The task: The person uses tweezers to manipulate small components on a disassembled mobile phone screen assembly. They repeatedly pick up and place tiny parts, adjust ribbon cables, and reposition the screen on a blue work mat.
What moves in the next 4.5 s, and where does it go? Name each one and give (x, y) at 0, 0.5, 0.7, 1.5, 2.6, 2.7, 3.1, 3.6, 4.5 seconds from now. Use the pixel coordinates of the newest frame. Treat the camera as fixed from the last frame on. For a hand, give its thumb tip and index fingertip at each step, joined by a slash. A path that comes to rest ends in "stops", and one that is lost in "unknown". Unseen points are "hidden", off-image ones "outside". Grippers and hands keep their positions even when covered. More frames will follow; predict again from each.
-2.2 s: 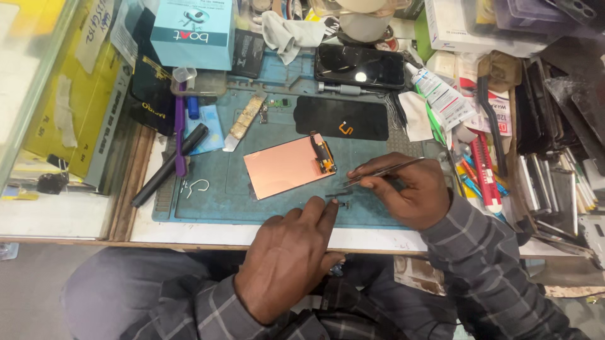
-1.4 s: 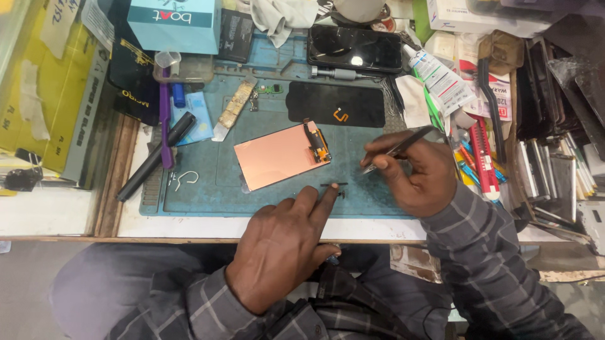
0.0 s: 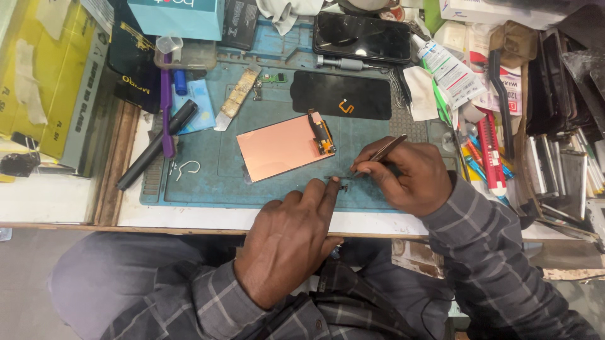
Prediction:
metal tweezers: (380, 154) (379, 156) (379, 154) (375, 144) (372, 146) (370, 147) (368, 148) (383, 139) (349, 157)
left hand: (339, 248)/(331, 178) (340, 249)/(332, 179) (340, 249)/(333, 179) (339, 245)/(328, 180) (313, 220)/(321, 175) (313, 222)/(322, 176) (312, 219)/(320, 177) (316, 231)/(311, 171) (267, 202)/(256, 191)
right hand: (362, 167)/(362, 163) (361, 168)/(362, 164) (362, 167)/(362, 166) (360, 158)/(363, 143) (353, 163)/(356, 149) (352, 162)/(355, 149) (349, 161)/(353, 150) (361, 152)/(364, 139) (328, 174)/(329, 163)

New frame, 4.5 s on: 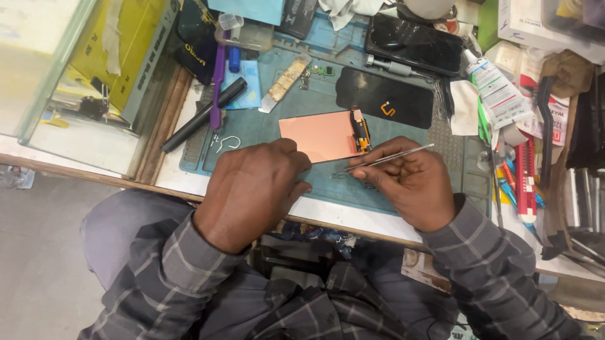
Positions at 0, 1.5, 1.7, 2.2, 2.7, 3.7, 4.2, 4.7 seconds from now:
metal tweezers: (389, 158) (387, 171) (387, 171) (392, 170) (402, 167) (419, 158) (467, 147) (472, 150)
left hand: (305, 188)/(295, 176) (308, 191)/(306, 170) (309, 190)/(306, 171) (308, 191)/(303, 172) (337, 193)/(331, 178) outside (154, 65)/(130, 34) (378, 214)/(379, 180)
right hand: (364, 171)/(367, 161) (364, 177)/(370, 171) (366, 177)/(370, 171) (369, 176)/(373, 172) (380, 174)/(392, 167) (398, 162)/(411, 151) (434, 148)/(448, 143) (471, 149)/(460, 147)

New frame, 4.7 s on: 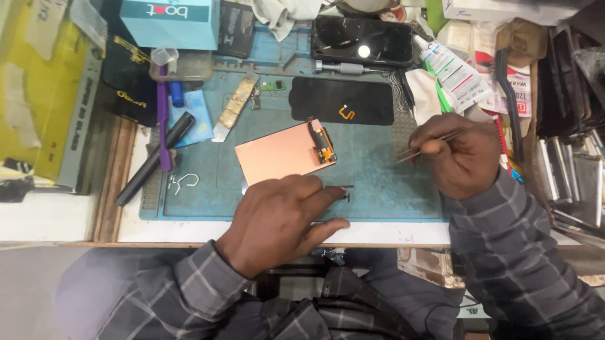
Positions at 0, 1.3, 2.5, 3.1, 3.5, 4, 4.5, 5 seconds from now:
metal tweezers: (429, 145) (403, 150) (405, 146) (391, 149) (384, 141) (380, 147) (380, 146) (373, 149)
left hand: (343, 228)/(340, 193) (341, 218)/(336, 196) (346, 208)/(340, 194) (345, 242)/(336, 188) (341, 251)/(332, 186) (341, 238)/(331, 185) (330, 238)/(326, 184) (329, 238)/(325, 185)
right hand: (426, 146)/(419, 143) (374, 152)/(397, 144) (374, 150)/(368, 132) (360, 168)/(358, 161) (359, 167)/(359, 163) (357, 175)/(356, 168) (356, 172)/(356, 166) (349, 173)/(348, 168)

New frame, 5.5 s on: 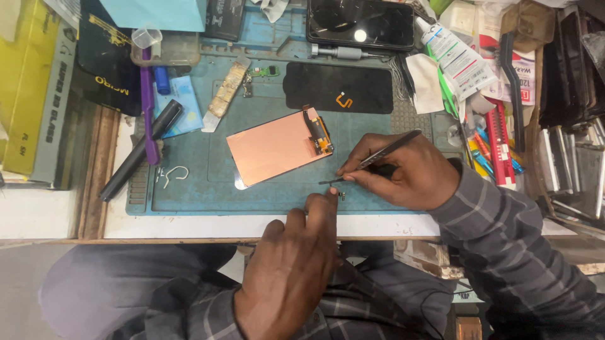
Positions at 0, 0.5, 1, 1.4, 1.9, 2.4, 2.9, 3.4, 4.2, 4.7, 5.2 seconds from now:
metal tweezers: (380, 154) (379, 152) (374, 153) (376, 155) (380, 144) (378, 148) (379, 145) (377, 140) (378, 147) (387, 140) (385, 143)
left hand: (334, 257)/(326, 188) (342, 267)/(327, 188) (342, 264)/(328, 186) (342, 263)/(328, 186) (339, 261)/(328, 184) stops
right hand: (352, 178)/(350, 174) (349, 173)/(348, 167) (346, 171)/(345, 167) (348, 175)/(343, 169) (350, 171)/(351, 165) (349, 174)/(349, 170) (349, 172)/(351, 167) (348, 171)/(350, 166) (349, 174)/(350, 170) (358, 170)/(362, 165) (357, 174)/(360, 166)

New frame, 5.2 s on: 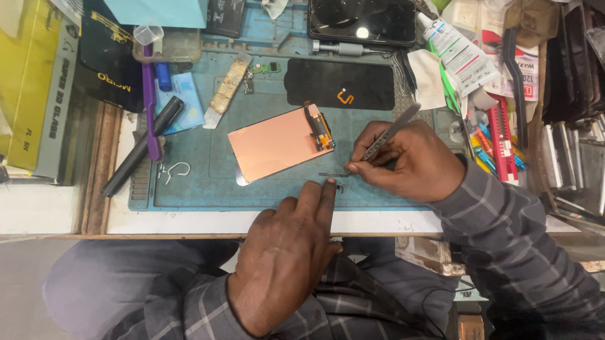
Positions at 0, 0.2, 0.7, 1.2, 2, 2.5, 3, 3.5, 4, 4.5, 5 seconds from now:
right hand: (356, 170)/(359, 162) (353, 166)/(358, 159) (353, 167)/(354, 160) (348, 168)/(350, 163) (346, 168)/(344, 164) (346, 170)/(343, 164) (357, 166)/(362, 157) (354, 167)/(360, 158) (350, 167)/(353, 162) (349, 168)/(351, 162) (351, 166)/(353, 152)

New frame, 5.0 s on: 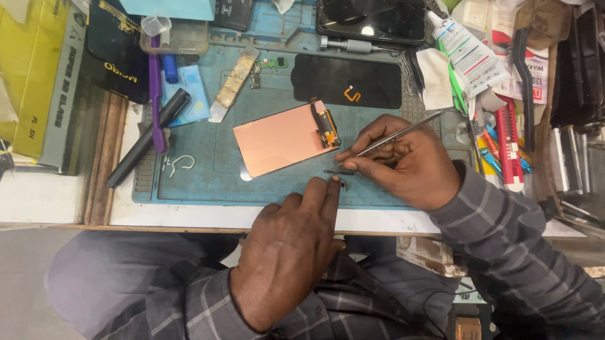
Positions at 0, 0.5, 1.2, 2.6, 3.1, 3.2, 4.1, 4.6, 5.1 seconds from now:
metal tweezers: (389, 139) (382, 150) (382, 150) (396, 133) (393, 136) (392, 137) (388, 143) (389, 143) (416, 120)
left hand: (339, 251)/(331, 177) (339, 251)/(330, 179) (342, 252)/(334, 180) (347, 243)/(334, 179) (346, 243)/(336, 176) (345, 243)/(335, 177) (344, 242)/(334, 177) (342, 243)/(334, 180) (344, 228)/(341, 182)
right hand: (356, 164)/(358, 150) (350, 169)/(356, 163) (349, 167)/(356, 162) (368, 155)/(366, 158) (365, 158)/(362, 157) (364, 159)/(361, 158) (360, 161)/(356, 161) (359, 162)/(348, 156) (379, 135)/(388, 115)

